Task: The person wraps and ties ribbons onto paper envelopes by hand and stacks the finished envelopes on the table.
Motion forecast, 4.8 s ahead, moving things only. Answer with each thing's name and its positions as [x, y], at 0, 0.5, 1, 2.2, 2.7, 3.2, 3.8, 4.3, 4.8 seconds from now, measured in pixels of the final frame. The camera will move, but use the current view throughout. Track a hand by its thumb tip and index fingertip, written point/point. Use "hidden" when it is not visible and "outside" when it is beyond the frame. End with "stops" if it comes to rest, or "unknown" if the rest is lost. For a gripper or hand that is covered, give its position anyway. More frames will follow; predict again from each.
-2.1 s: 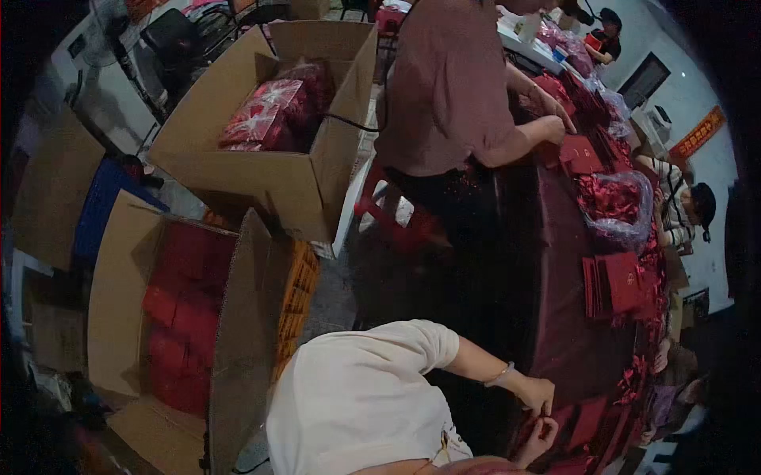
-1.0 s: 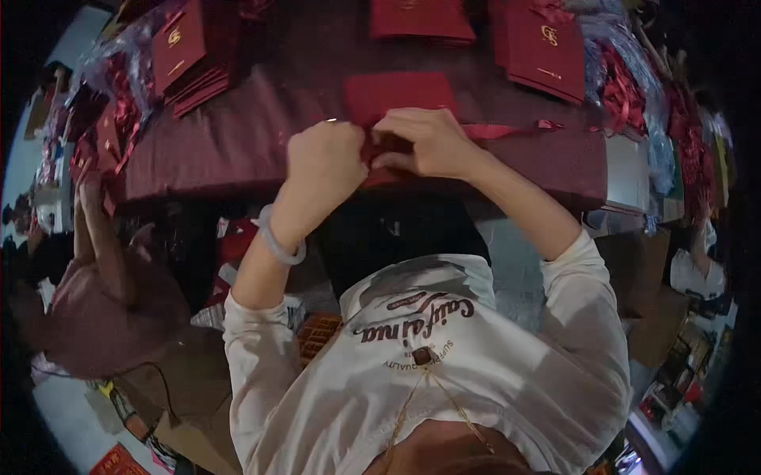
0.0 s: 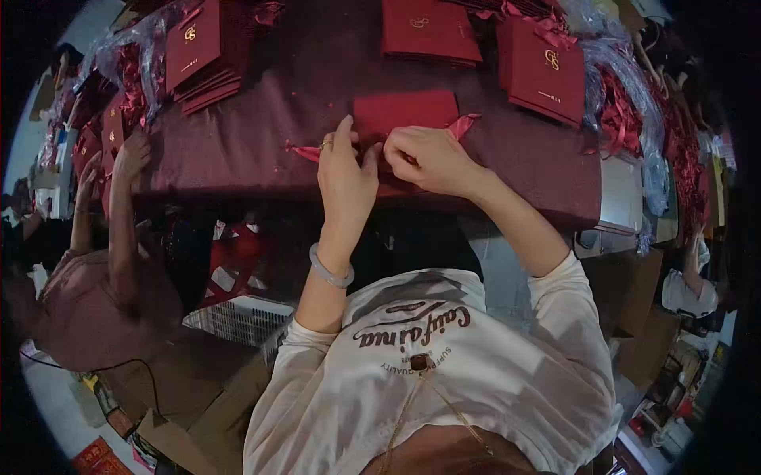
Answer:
red paper envelope with gold logo: [407, 133] [407, 145] [406, 148] [404, 154] [403, 148] [408, 145] [407, 149] stops
red satin ribbon: [386, 154] [450, 157] [403, 170] [409, 172] [404, 167] [407, 165] [375, 159] [367, 160] [368, 161]
left hand: [373, 148]/[348, 119] [377, 155]/[351, 139] [364, 140]/[354, 126] [376, 152]/[359, 133] [358, 148]/[353, 129] [350, 137]/[353, 121] [293, 158]/[291, 157] [354, 171]/[333, 166] [374, 200]/[359, 167]
right hand: [390, 162]/[397, 153] [522, 132]/[518, 123] [393, 110]/[385, 102] [380, 135]/[375, 127] [379, 116]/[373, 117] [392, 106]/[378, 116] [400, 96]/[379, 113] [387, 114]/[374, 120] [385, 116]/[373, 117]

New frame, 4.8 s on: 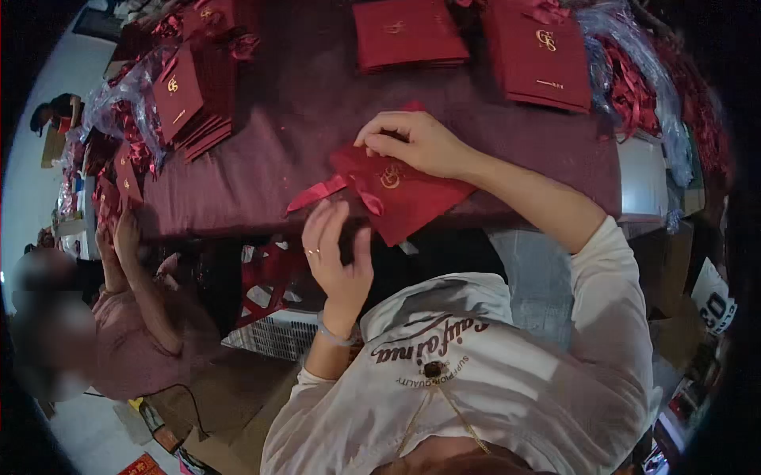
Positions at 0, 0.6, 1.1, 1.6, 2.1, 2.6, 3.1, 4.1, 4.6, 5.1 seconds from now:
red paper envelope with gold logo: [402, 176] [415, 155] [402, 146] [390, 147] [390, 146] [384, 151] [381, 149] [385, 153] [394, 152] [390, 158]
red satin ribbon: [360, 192] [341, 144] [310, 151] stops
red satin ribbon: hidden hidden [520, 172] [491, 179] [486, 180] [473, 183] [472, 182] [487, 181] [485, 178] [484, 168]
left hand: [374, 229]/[350, 202] [351, 146]/[315, 112] [349, 193]/[337, 180] [315, 192]/[302, 187] [367, 197]/[348, 166] [369, 201]/[350, 171] [370, 201]/[350, 170] [357, 205]/[352, 176] [354, 199]/[353, 169] [339, 206]/[344, 189]
right hand: [370, 142]/[360, 143] [606, 130]/[605, 118] [403, 195]/[401, 181] [382, 180]/[375, 168] [385, 176]/[382, 168] [381, 186]/[374, 176] [375, 182]/[368, 172] [372, 182]/[368, 173] [372, 184]/[366, 169] [379, 203]/[369, 181]

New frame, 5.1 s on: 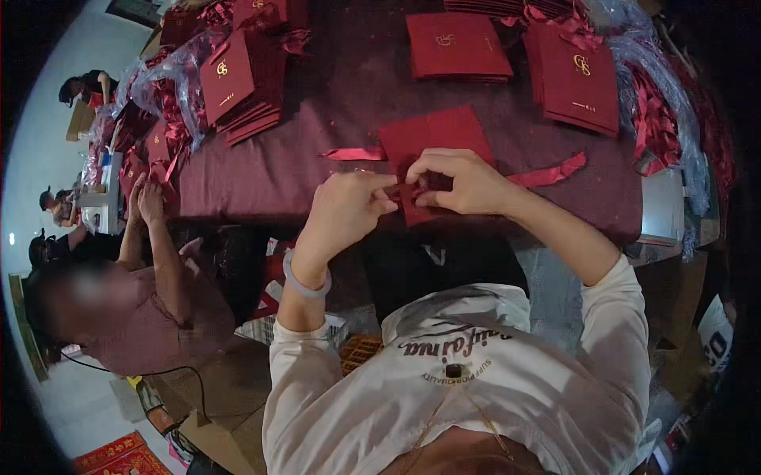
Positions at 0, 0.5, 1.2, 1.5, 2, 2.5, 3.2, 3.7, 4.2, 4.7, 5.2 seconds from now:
red paper envelope with gold logo: [438, 162] [438, 159] [439, 160] [430, 160] [441, 169] [439, 169] [434, 178] [452, 189] [458, 205] [470, 215] [471, 192]
red satin ribbon: [523, 179] [513, 179] [432, 193] [434, 193] [464, 172] [451, 176] [396, 173] [388, 177] [397, 178] [408, 178] [453, 186]
left hand: [385, 202]/[391, 187] [387, 197]/[387, 183] [340, 218]/[337, 215] [386, 160]/[352, 141] [404, 161]/[379, 145] [400, 165]/[388, 145] [522, 160]/[526, 154] [588, 192]/[590, 190] [605, 221]/[607, 222] [598, 227]/[601, 229] [514, 165]/[519, 165]
right hand: [424, 203]/[416, 181] [419, 182]/[411, 170] [424, 180]/[412, 172] [457, 206]/[457, 179] [565, 150]/[544, 114] [482, 97]/[460, 90] [399, 141]/[399, 135] [396, 124]/[399, 121] [407, 112]/[406, 114] [440, 114]/[433, 121] [438, 111]/[418, 133]

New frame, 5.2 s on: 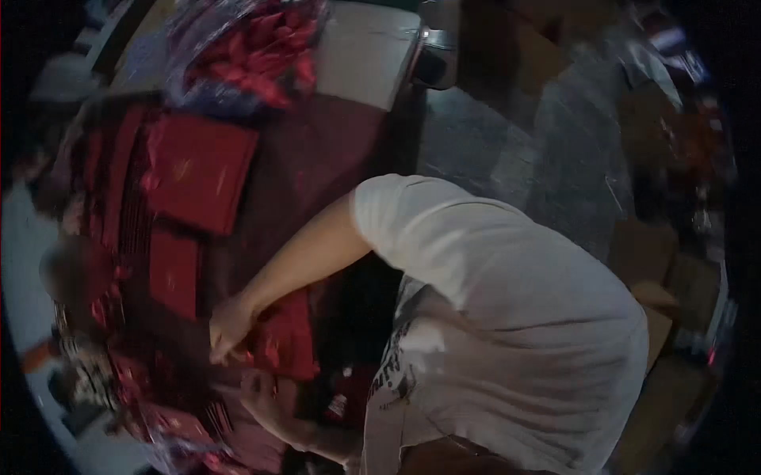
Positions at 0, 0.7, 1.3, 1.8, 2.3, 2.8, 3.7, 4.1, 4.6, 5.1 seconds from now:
red paper envelope with gold logo: [278, 335] [270, 334] [271, 330] [273, 334] [273, 332] [263, 371] [186, 172] [180, 171] [176, 164] [176, 164]
red paper envelope with gold logo: [174, 272] [174, 272] [174, 272] [174, 272] [174, 272] [174, 272] [172, 273] [212, 336] [265, 335] [245, 339]
red satin ribbon: [243, 378] [243, 378] [243, 378] [264, 377] [253, 391] [286, 416] [140, 170] stops
red satin ribbon: [269, 353] [283, 338] [277, 342] [281, 340] [273, 350] [293, 378] [153, 188] [148, 183] [149, 190] [149, 190]
red satin ribbon: hidden hidden hidden hidden hidden hidden hidden hidden [244, 90] [268, 287]
left hand: [260, 292]/[263, 282] [262, 420]/[258, 422] [278, 363]/[270, 367] [258, 388]/[253, 387] [308, 366]/[285, 359] [255, 396]/[239, 396] [185, 288]/[169, 309] [225, 359]/[224, 360] [294, 363]/[269, 364] [286, 357]/[258, 369]
right hand: [211, 351]/[231, 354] [215, 351]/[230, 349] [256, 355]/[251, 355] [253, 352]/[251, 354] [248, 350]/[245, 354] [239, 356]/[226, 342] [182, 191]/[155, 168] [168, 176]/[153, 163] [279, 97]/[268, 102] [268, 355]/[260, 353]

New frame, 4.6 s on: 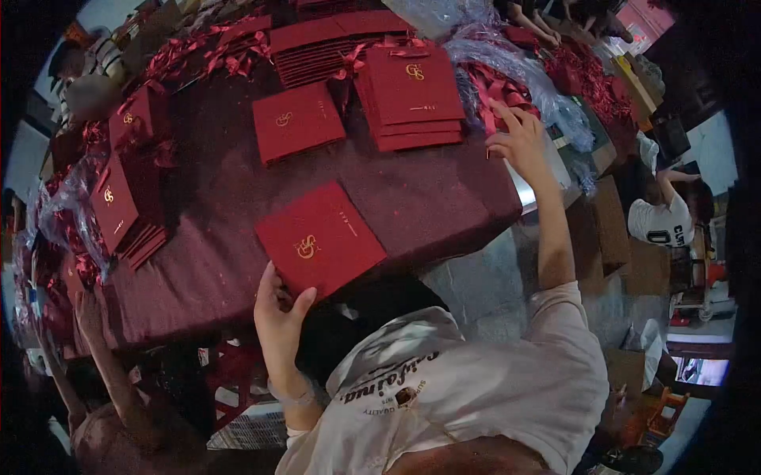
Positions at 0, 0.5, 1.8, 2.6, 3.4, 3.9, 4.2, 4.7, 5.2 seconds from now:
red paper envelope with gold logo: [320, 241] [306, 224] [302, 230] [304, 225] [303, 227] stops
red satin ribbon: [490, 116] [408, 216] [389, 235] [391, 236] [305, 251] hidden hidden hidden [368, 256]
left hand: [308, 286]/[276, 264] [306, 275]/[272, 256] [310, 283]/[286, 265] [303, 280]/[286, 265] [302, 279]/[283, 264] [302, 278]/[283, 263] [302, 280]/[285, 265] [305, 285]/[284, 268] [284, 283]/[277, 267]
right hand: [497, 143]/[491, 137] [317, 255]/[312, 247] [310, 269]/[298, 266] [303, 262]/[298, 254] [297, 259]/[295, 253] [303, 269]/[292, 260] [298, 272]/[292, 266] [297, 270]/[293, 266] [295, 257]/[290, 256]

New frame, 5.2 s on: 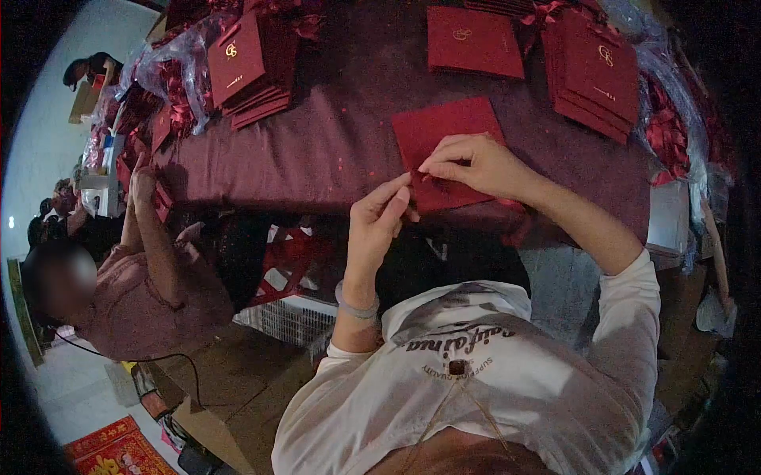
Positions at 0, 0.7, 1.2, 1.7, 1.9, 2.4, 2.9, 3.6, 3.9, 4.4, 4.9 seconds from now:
red paper envelope with gold logo: [453, 153] [456, 150] [452, 151] [466, 177] [467, 176] [460, 179] [454, 185] [451, 191] [452, 187] [452, 180] [460, 182]
red satin ribbon: [509, 208] [479, 190] [472, 180] [469, 138] [473, 141] [452, 188] [448, 196] [441, 205] [441, 205] [442, 198] [451, 181]
left hand: [409, 194]/[407, 175] [389, 188]/[399, 174] [380, 175]/[373, 157] [425, 174]/[408, 157] [427, 175]/[414, 158] [415, 166]/[411, 153] [418, 176]/[410, 154] [418, 179]/[407, 160] [419, 179]/[406, 160] [408, 186]/[401, 158] [398, 173]/[400, 163]
right hand: [435, 173]/[428, 169] [443, 188]/[433, 173] [451, 167]/[442, 165] [511, 84]/[490, 72] [518, 66]/[500, 64] [449, 138]/[439, 128] [433, 154]/[429, 144] [430, 167]/[422, 159] [420, 167]/[416, 157] [426, 146]/[418, 147] [478, 99]/[421, 127]

